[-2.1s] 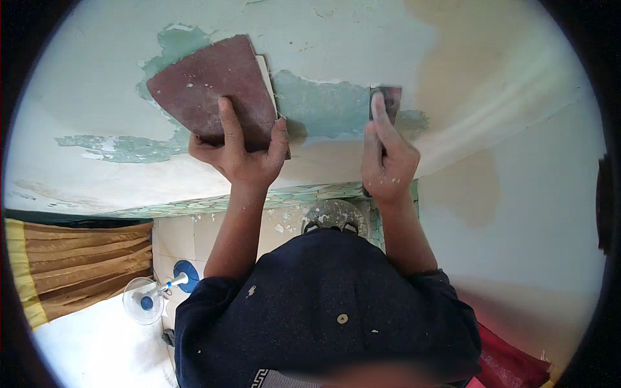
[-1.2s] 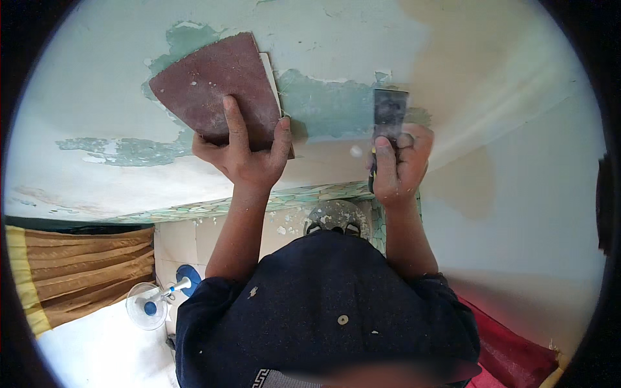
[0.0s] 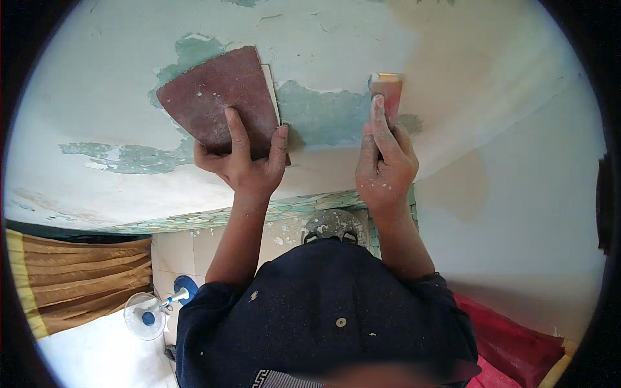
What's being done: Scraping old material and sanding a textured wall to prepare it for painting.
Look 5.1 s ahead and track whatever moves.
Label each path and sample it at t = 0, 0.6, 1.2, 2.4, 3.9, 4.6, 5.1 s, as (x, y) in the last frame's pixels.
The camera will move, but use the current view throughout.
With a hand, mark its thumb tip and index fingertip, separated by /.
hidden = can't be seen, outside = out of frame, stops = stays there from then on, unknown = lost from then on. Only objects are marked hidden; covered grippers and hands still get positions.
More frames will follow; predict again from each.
metal paint scraper with black handle: (383, 118) (381, 130) (385, 116) (383, 124) (389, 96) (388, 99) (399, 67)
right hand: (368, 132)/(377, 99) (367, 140)/(374, 106) (371, 129)/(377, 91) (373, 130)/(376, 91) (375, 109)/(377, 63) (374, 111)/(371, 69) (383, 78)/(384, 27)

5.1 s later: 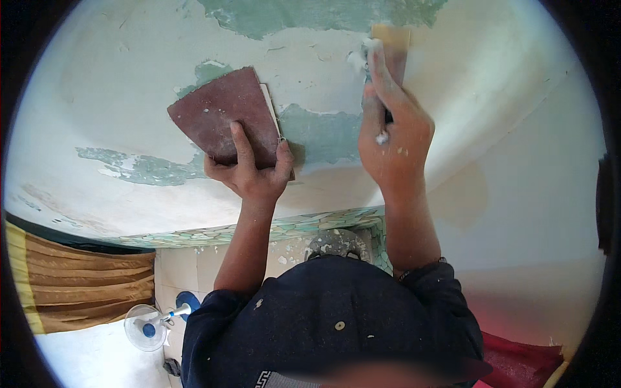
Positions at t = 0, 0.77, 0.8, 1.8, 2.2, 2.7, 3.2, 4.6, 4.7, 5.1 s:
metal paint scraper with black handle: (387, 89) (389, 100) (391, 98) (380, 117) (390, 109) (391, 109) (383, 108) (423, 94) (422, 92) (428, 78)
right hand: (374, 100)/(372, 54) (381, 106)/(376, 62) (382, 103)/(378, 58) (376, 127)/(371, 85) (379, 112)/(382, 67) (377, 107)/(388, 58) (374, 106)/(381, 61) (408, 95)/(412, 43) (410, 91)/(412, 41) (411, 82)/(418, 24)

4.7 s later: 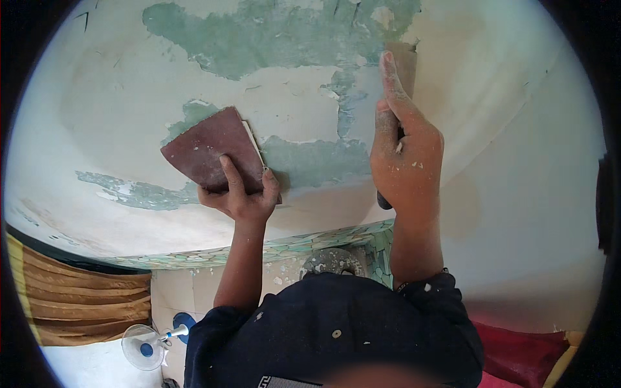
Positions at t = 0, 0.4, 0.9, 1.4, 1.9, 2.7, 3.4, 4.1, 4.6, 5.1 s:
folded maroon sandpaper: (216, 152) (216, 152) (206, 115) (197, 97) (195, 94) (197, 94) (195, 97) stops
metal paint scraper with black handle: (396, 114) (400, 101) (411, 123) (413, 119) (421, 89) (421, 103) (415, 113) (395, 113) (395, 105) (396, 101)
left hand: (269, 172)/(223, 154) (266, 170)/(222, 152) (269, 144)/(200, 122) (269, 126)/(185, 109) (267, 118)/(184, 105) (272, 119)/(190, 108) (270, 120)/(189, 110) (268, 122)/(186, 115) stops
right hand: (385, 114)/(384, 64) (385, 105)/(388, 48) (404, 119)/(413, 75) (406, 107)/(411, 61) (409, 82)/(414, 34) (409, 90)/(415, 43) (403, 103)/(410, 54) (385, 110)/(387, 62) (383, 107)/(382, 59) (384, 97)/(382, 51)

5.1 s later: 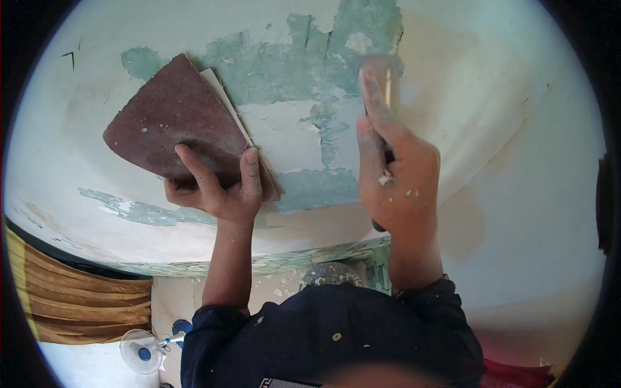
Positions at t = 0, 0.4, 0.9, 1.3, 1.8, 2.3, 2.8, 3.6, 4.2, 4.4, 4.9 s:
metal paint scraper with black handle: (380, 132) (384, 118) (377, 136) (384, 132) (382, 137) (389, 133) (388, 139) (389, 121) (383, 130) (381, 122) (374, 139)
right hand: (369, 127)/(365, 78) (373, 119)/(365, 72) (367, 130)/(363, 82) (371, 127)/(373, 83) (379, 128)/(375, 83) (377, 122)/(376, 74) (378, 127)/(376, 82) (379, 113)/(376, 63) (376, 118)/(372, 71) (375, 115)/(369, 68) (367, 127)/(361, 81)

